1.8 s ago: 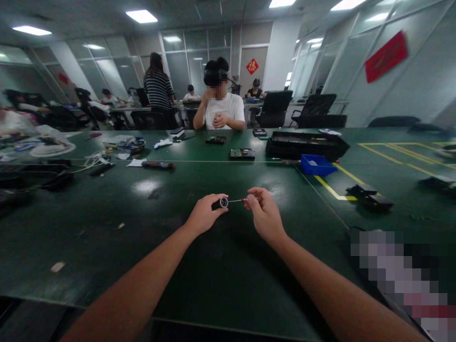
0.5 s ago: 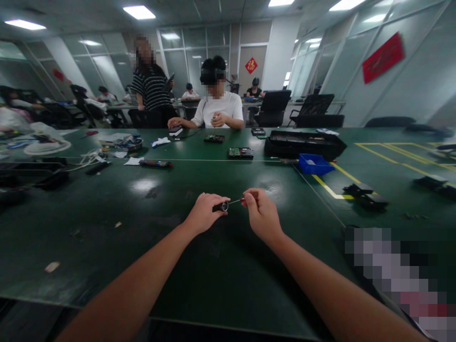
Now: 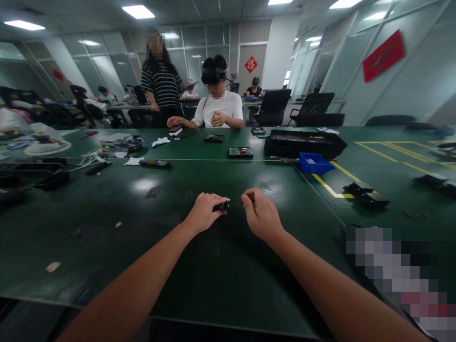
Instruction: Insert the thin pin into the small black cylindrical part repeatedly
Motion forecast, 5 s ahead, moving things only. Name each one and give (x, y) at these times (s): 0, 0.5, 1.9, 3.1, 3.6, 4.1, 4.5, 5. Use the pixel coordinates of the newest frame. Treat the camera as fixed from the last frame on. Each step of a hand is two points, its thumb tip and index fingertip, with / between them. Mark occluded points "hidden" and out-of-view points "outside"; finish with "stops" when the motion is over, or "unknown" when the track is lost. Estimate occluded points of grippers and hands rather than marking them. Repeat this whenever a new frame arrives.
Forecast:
small black cylindrical part: (222, 206) (220, 204) (198, 193) hidden hidden hidden hidden hidden
small black cylindrical part: hidden hidden hidden hidden hidden hidden (148, 189) (215, 191)
left hand: (225, 212)/(230, 200) (225, 210)/(229, 199) (207, 186)/(208, 187) unknown
right hand: (244, 196)/(242, 198) (247, 194)/(245, 195) (252, 191)/(249, 191) (248, 193)/(245, 194) stops

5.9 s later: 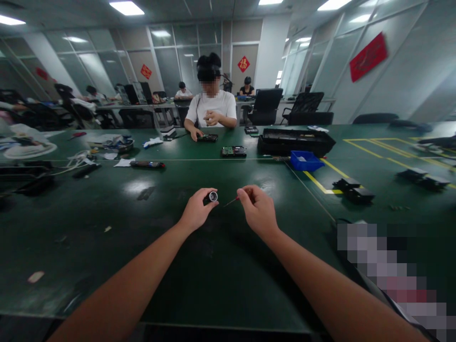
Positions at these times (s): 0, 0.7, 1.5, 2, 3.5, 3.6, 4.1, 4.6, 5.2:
right hand: (239, 190)/(239, 195) (234, 194)/(240, 204) (230, 197)/(239, 214) (232, 192)/(235, 205) (238, 193)/(234, 192) (238, 191)/(237, 189) (251, 184)/(247, 189) (246, 185)/(242, 189) (237, 194)/(235, 195)

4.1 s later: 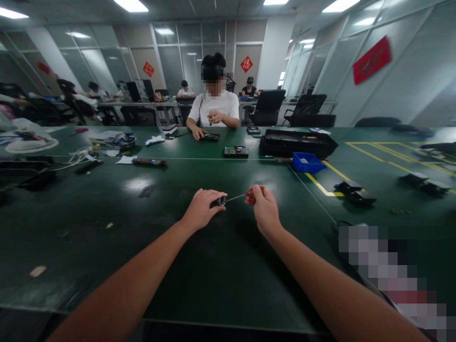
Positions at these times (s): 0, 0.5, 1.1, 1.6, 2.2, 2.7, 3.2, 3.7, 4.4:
right hand: (254, 185)/(249, 189) (249, 186)/(245, 189) (240, 194)/(238, 195) (248, 191)/(243, 185) (247, 187)/(243, 190) (252, 186)/(247, 189) (243, 190)/(240, 193) (250, 188)/(246, 190) (248, 189)/(245, 194)

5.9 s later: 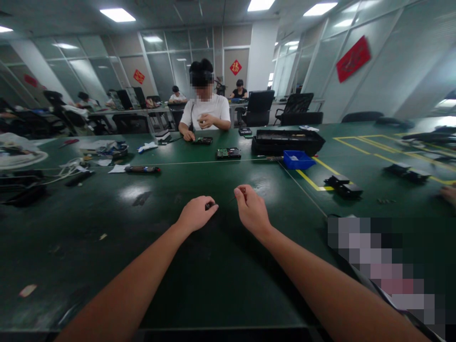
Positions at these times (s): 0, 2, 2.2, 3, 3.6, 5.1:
small black cylindrical part: hidden hidden hidden hidden (185, 195) (208, 203)
right hand: (237, 189)/(235, 193) (238, 190)/(235, 191) (239, 190)/(235, 191) (236, 198)/(233, 192) (232, 199)/(232, 191) (232, 195)/(230, 191)

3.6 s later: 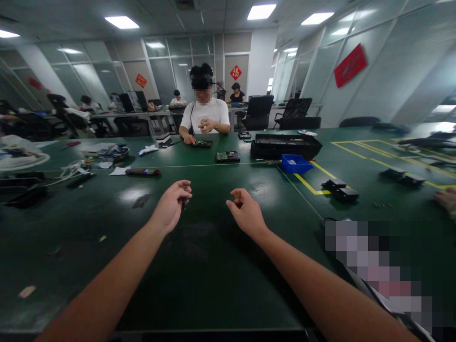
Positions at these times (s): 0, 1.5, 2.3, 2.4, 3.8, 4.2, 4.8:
small black cylindrical part: (184, 198) (206, 205) stops
left hand: (187, 195)/(189, 183) (210, 210)/(213, 199) stops
right hand: (230, 202)/(230, 195) (230, 198)/(228, 195) (227, 195)/(236, 211) (227, 196)/(237, 212) (226, 201)/(224, 195) (229, 197)/(228, 196) (242, 189)/(238, 194)

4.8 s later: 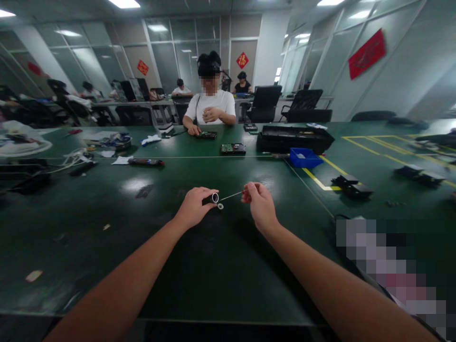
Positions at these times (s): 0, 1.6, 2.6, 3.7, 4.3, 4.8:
small black cylindrical part: (212, 199) (187, 189) (48, 210) hidden hidden hidden
left hand: (215, 203)/(219, 192) (191, 177)/(194, 179) (52, 207)/(52, 199) unknown
right hand: (250, 182)/(245, 187) (240, 187)/(236, 188) (244, 185)/(241, 189) stops

